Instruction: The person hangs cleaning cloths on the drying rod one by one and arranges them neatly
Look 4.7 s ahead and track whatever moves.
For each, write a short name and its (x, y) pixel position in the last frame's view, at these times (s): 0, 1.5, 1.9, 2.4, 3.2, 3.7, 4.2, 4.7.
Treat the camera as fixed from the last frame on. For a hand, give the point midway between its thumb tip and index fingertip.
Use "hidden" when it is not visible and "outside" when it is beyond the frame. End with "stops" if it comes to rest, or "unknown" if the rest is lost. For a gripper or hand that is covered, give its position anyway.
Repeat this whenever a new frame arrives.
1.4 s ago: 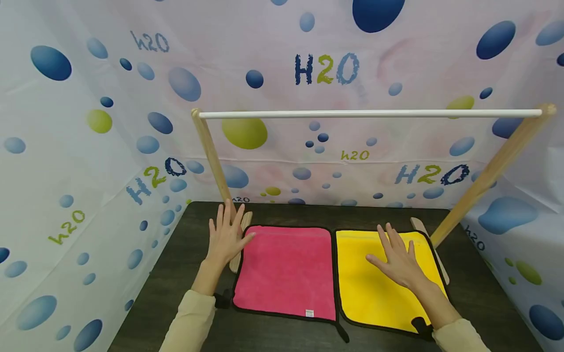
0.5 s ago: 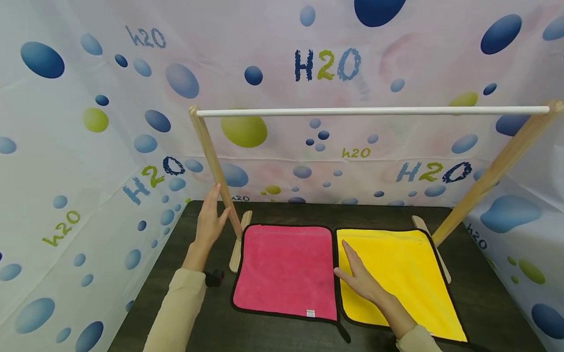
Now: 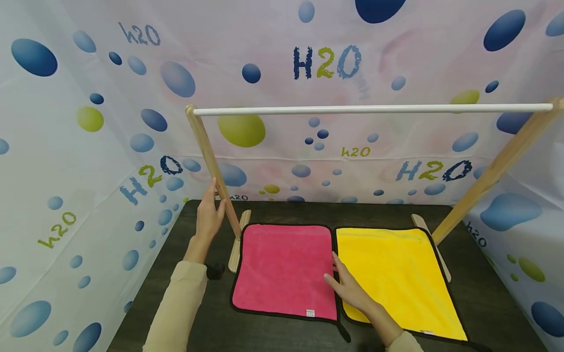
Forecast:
right hand: (328, 265) (328, 266) (327, 264) (324, 270) (323, 274) (319, 261) (308, 249) (304, 235)

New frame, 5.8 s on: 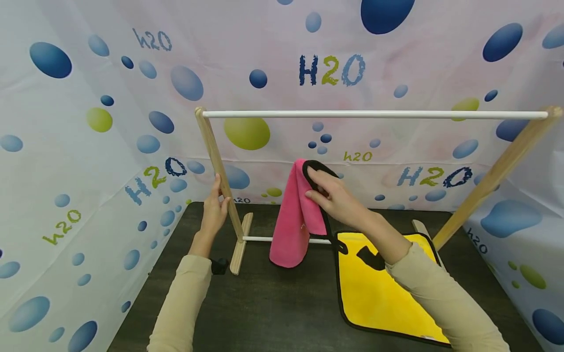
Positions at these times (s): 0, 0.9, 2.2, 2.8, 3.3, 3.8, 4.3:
pink cleaning cloth with black trim: (297, 212) (291, 142) (297, 133) (298, 133) (297, 133) (296, 135) (287, 145)
left hand: (223, 186) (222, 186) (224, 193) (260, 210) (287, 214) (275, 206) (237, 163)
right hand: (303, 185) (298, 99) (322, 79) (322, 79) (322, 79) stops

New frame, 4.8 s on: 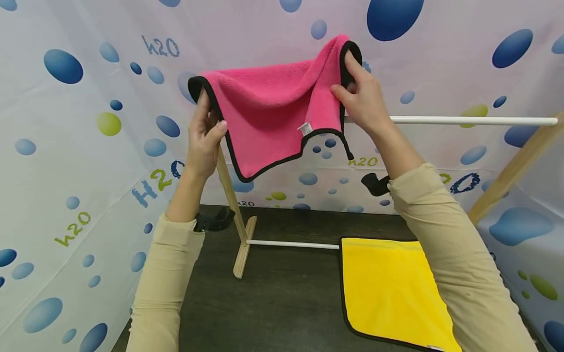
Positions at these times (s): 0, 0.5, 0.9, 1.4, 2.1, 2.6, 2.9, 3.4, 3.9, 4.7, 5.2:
pink cleaning cloth with black trim: (275, 110) (284, 134) (283, 149) (283, 151) (283, 145) stops
left hand: (220, 99) (223, 105) (219, 125) (219, 144) (208, 121) (210, 133) (210, 138) (214, 148) (218, 161) (221, 188) (224, 196)
right hand: (336, 64) (340, 91) (347, 120) (342, 153) (355, 128) (353, 135) (348, 141) (345, 168) (350, 176) (360, 197) (366, 209)

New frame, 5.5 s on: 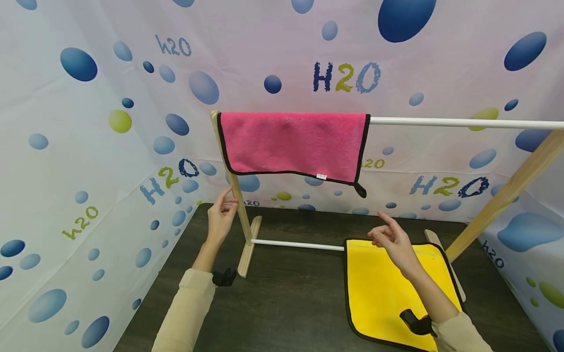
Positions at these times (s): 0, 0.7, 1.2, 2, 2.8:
right hand: (376, 222) (393, 247) (412, 261) (429, 278) (440, 293)

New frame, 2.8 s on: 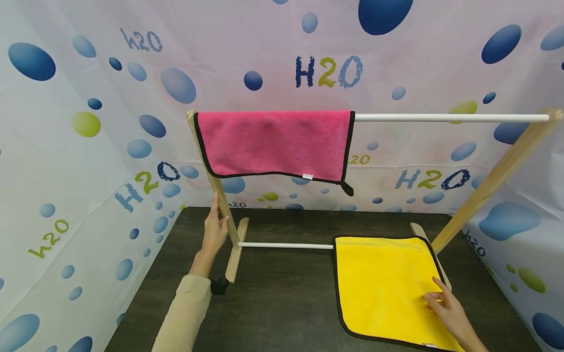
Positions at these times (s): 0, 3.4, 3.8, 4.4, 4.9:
yellow cleaning cloth with black trim: (389, 289) (392, 291) (392, 290) (391, 288) (397, 273)
right hand: (428, 286) (436, 286) (437, 282) (426, 257) (416, 235)

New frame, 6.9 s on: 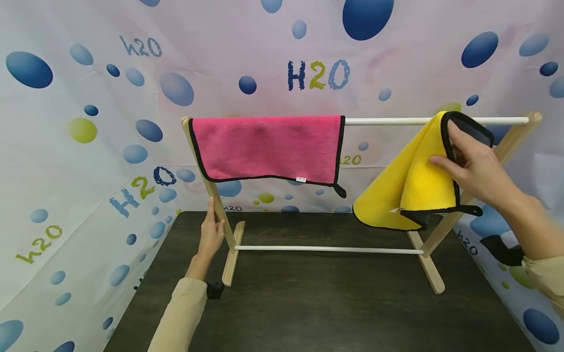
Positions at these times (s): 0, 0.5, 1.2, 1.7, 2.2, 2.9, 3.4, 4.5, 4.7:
yellow cleaning cloth with black trim: (419, 176) (433, 148) (431, 129) (431, 140) (429, 149) stops
left hand: (215, 209) (216, 209) (215, 209) (216, 209) (216, 210) (226, 226) (275, 228) (354, 218) (362, 217)
right hand: (432, 143) (453, 106) (475, 62) (466, 85) (472, 80) (468, 82) (466, 79) (466, 86) (465, 88)

